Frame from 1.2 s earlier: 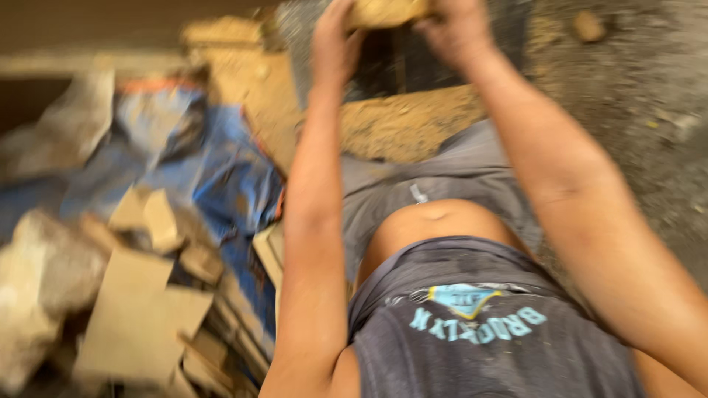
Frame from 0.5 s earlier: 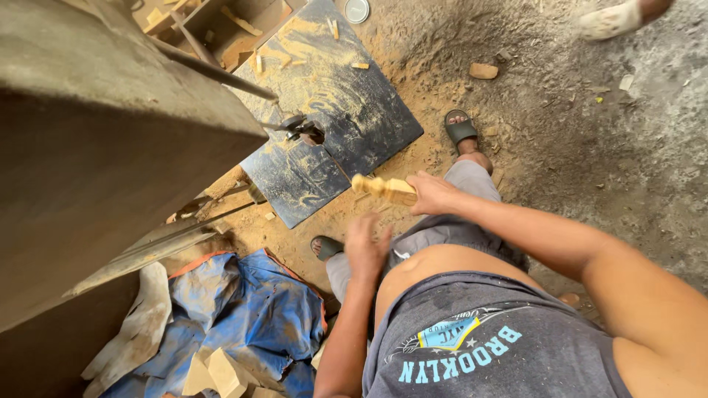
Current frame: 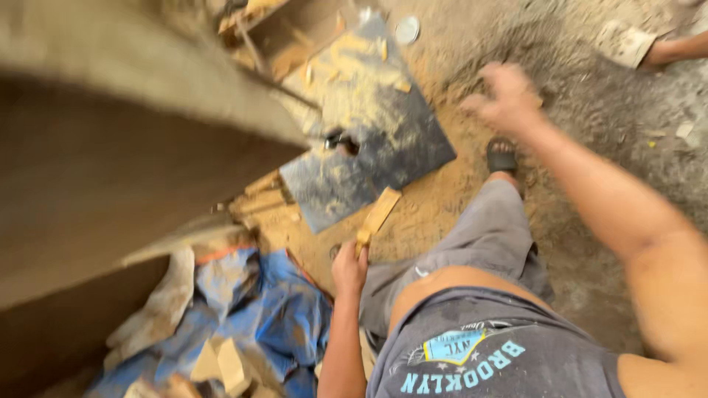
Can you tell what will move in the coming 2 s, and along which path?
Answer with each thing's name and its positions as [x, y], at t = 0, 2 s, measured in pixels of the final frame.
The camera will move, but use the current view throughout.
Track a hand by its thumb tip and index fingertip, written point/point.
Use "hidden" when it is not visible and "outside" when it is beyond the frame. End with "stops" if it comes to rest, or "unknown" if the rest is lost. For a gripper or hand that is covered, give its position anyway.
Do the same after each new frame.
carved wooden spindle piece: [375, 219] [331, 205]
left hand: [366, 245]/[357, 239] [321, 221]/[305, 208]
right hand: [466, 105]/[485, 74] [355, 196]/[346, 176]

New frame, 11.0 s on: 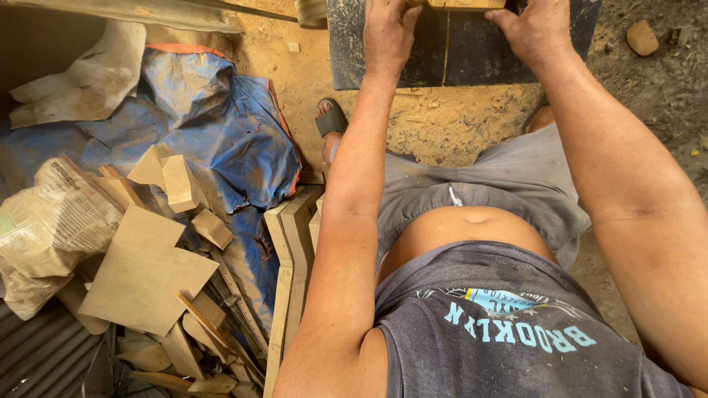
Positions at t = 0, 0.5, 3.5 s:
right hand: [492, 16]/outside [491, 19]/[503, 0] [487, 20]/outside

